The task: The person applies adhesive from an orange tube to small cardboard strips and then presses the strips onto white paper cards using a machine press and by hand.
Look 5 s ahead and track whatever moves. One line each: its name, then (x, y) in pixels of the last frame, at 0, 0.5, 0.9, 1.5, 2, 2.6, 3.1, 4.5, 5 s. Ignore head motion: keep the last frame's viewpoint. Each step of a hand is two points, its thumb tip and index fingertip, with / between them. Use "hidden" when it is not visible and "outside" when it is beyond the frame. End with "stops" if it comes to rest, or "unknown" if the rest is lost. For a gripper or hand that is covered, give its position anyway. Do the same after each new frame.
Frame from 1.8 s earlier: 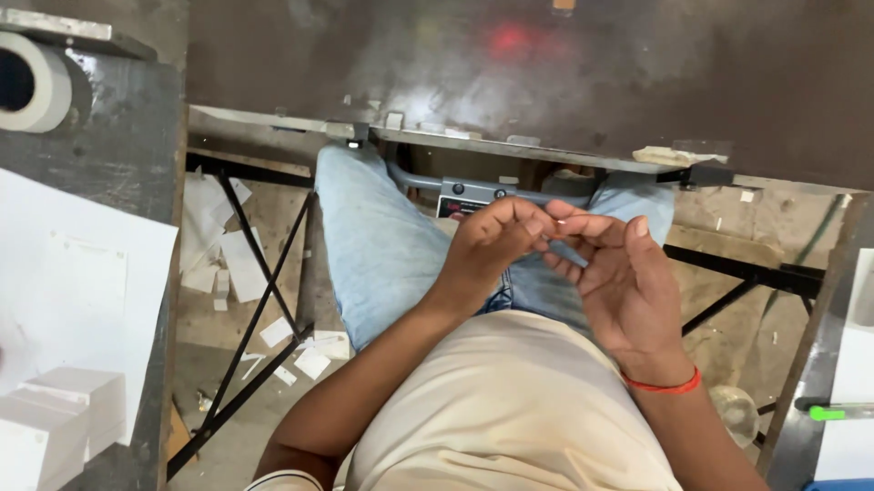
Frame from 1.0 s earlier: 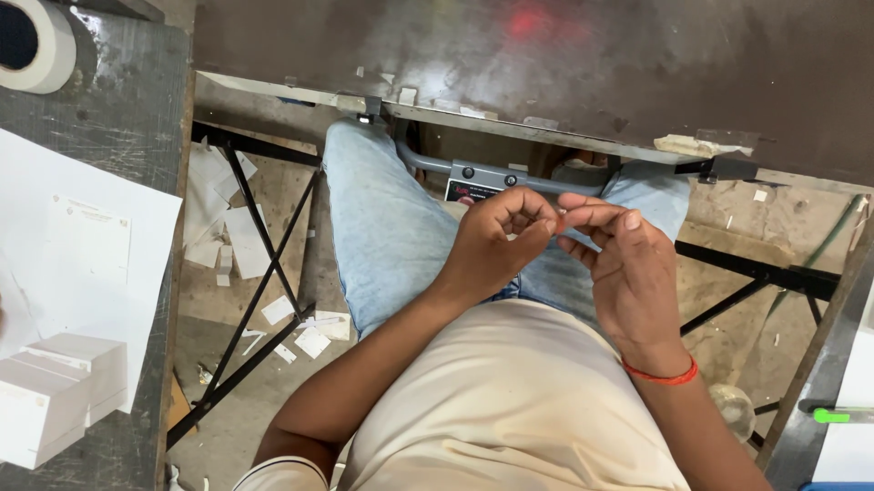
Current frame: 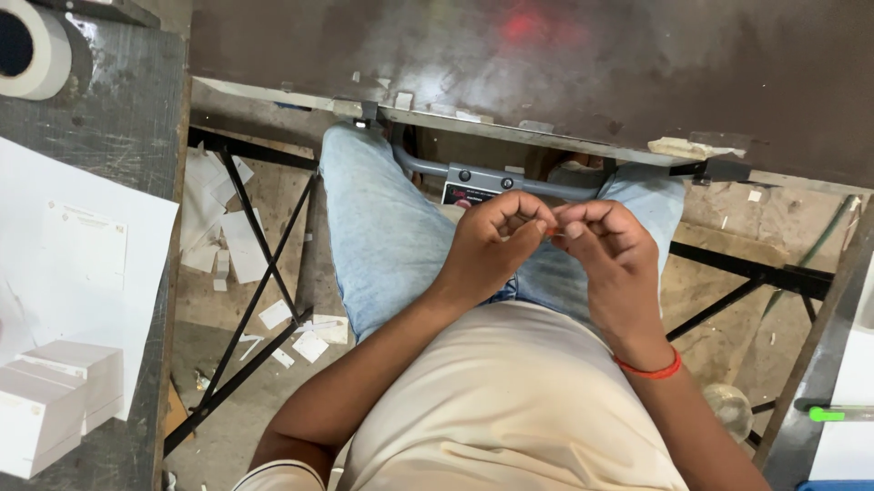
strip of clear tape: hidden hidden hidden hidden hidden outside outside (598, 215) (583, 219)
left hand: (540, 225)/(547, 225) (549, 226)/(557, 237) (511, 198)/(509, 193) (466, 185)/(469, 181) (481, 174)/(477, 174) (486, 181)/(483, 188) (494, 181)/(490, 186) (542, 230)/(549, 206) (568, 232)/(562, 237)
right hand: (577, 222)/(564, 217) (563, 232)/(556, 218) (756, 324)/(755, 314) outside outside outside outside (704, 221)/(598, 223) (674, 234)/(583, 219)

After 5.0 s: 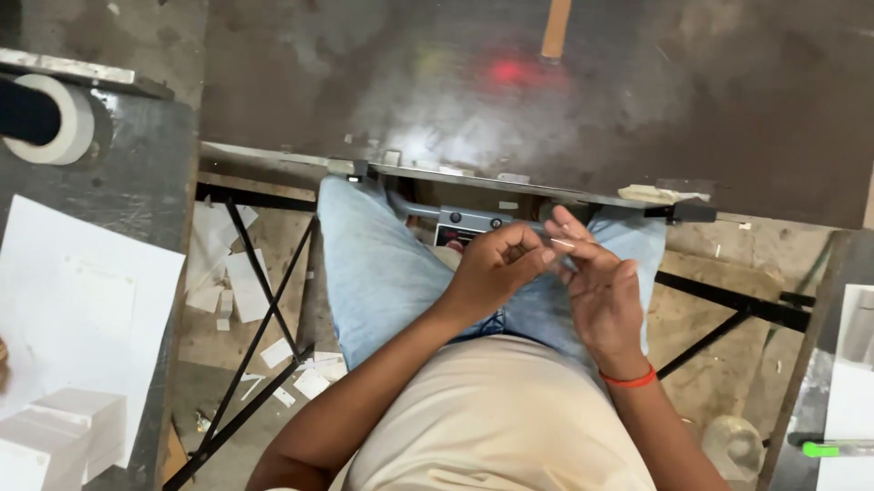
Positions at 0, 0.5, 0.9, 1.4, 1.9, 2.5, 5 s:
strip of clear tape: (561, 244) (557, 258) (566, 254) (578, 56) (554, 15) (551, 21) (550, 30)
left hand: (548, 256)/(544, 261) (540, 275)/(512, 284) (545, 267)/(530, 275) (559, 77)/(545, 95) (542, 27)/(545, 45) (539, 34)/(541, 54) (533, 42)/(534, 55)
right hand: (643, 257)/(561, 244) (623, 239)/(590, 230) (599, 238)/(601, 231) (611, 21)/(615, 24) outside outside (595, 1)/(593, 10)

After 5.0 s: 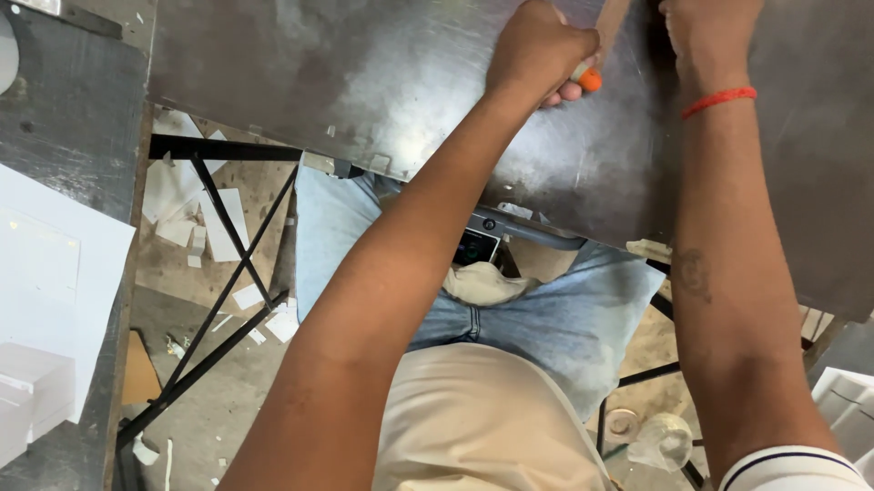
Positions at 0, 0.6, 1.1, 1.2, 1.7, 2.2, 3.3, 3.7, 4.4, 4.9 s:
strip of clear tape: (612, 19) outside outside outside outside outside (622, 11) stops
left hand: (589, 45)/(586, 60) (595, 24)/(596, 36) (599, 23)/(592, 48) (599, 24)/(593, 48) (608, 17)/(602, 35) outside (591, 40)/(586, 61) (598, 33)/(593, 56) (604, 27)/(593, 53) (601, 33)/(593, 56)

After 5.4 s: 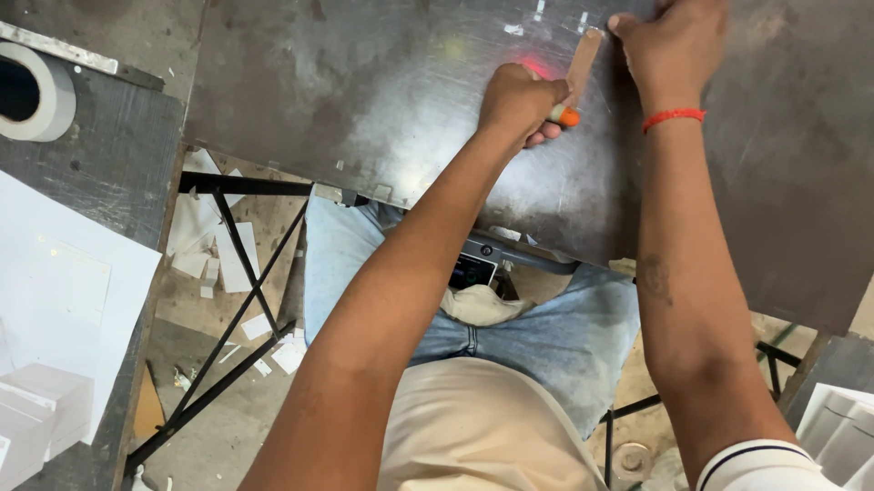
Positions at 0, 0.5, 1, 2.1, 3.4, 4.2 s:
strip of clear tape: (583, 63) (571, 62) (569, 66) (557, 78) (569, 67) (586, 73)
left hand: (566, 83)/(563, 105) (556, 87)/(556, 105) (554, 85)/(552, 105) (486, 102)/(494, 122) (557, 136)/(557, 80) (539, 110)/(540, 83)
right hand: (614, 26)/(653, 22) (583, 28)/(645, 0) (627, 71)/(589, 37) (577, 132)/(551, 85) (583, 104)/(559, 68) (590, 78)/(593, 26)

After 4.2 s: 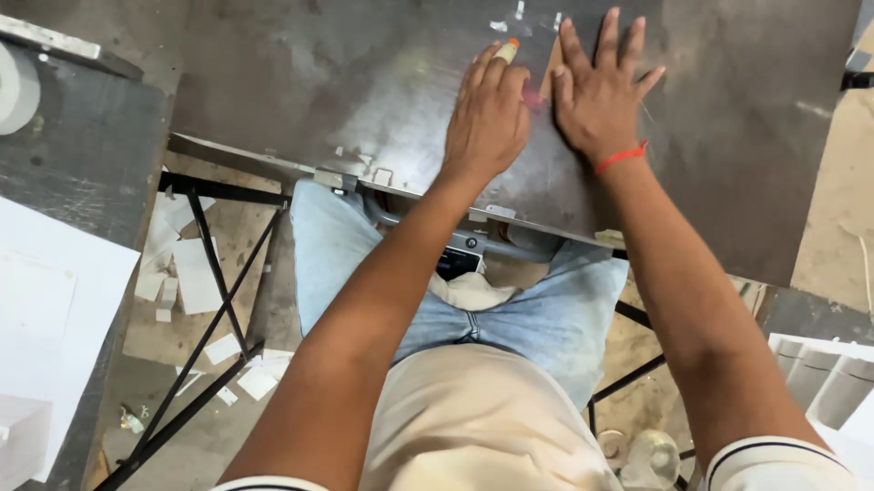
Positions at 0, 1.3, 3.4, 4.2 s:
left hand: (521, 103)/(521, 78) (487, 264)/(485, 251) (463, 276)/(464, 239) (459, 272)/(466, 237)
right hand: (563, 74)/(563, 30) (554, 123)/(575, 71) unknown

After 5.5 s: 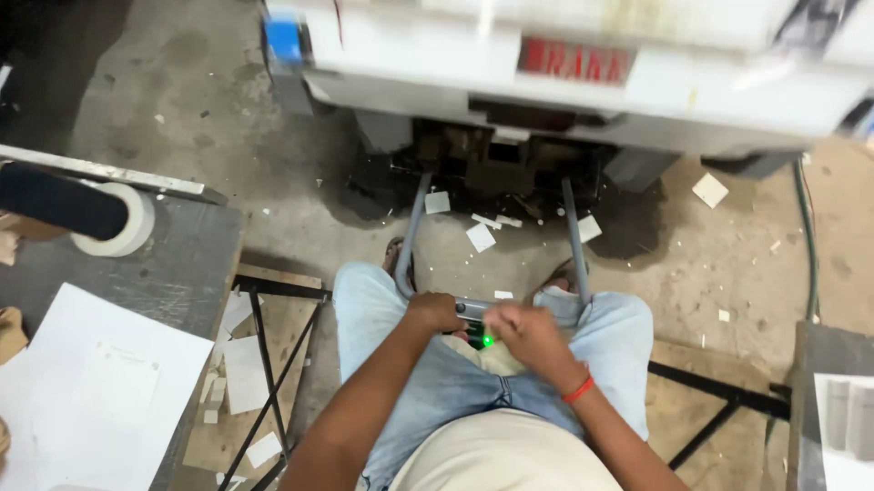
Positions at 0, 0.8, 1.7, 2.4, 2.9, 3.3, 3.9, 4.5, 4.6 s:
white card with hole and slits: hidden hidden (529, 114) (522, 154) (504, 277) (612, 268) (617, 248) (600, 249) (597, 247)
left hand: (461, 325)/(448, 311) (463, 311)/(434, 310) (461, 293)/(438, 302) (540, 229)/(538, 215) (479, 290)/(501, 285) (508, 288)/(523, 282) (521, 284)/(531, 300) (520, 283)/(522, 308) (518, 283)/(527, 302)
right hand: (500, 309)/(496, 309) (488, 335)/(490, 334) (490, 329)/(490, 330) (494, 326)/(495, 326) (542, 300)/(528, 305) (594, 319)/(574, 325) (584, 308)/(575, 307) stops

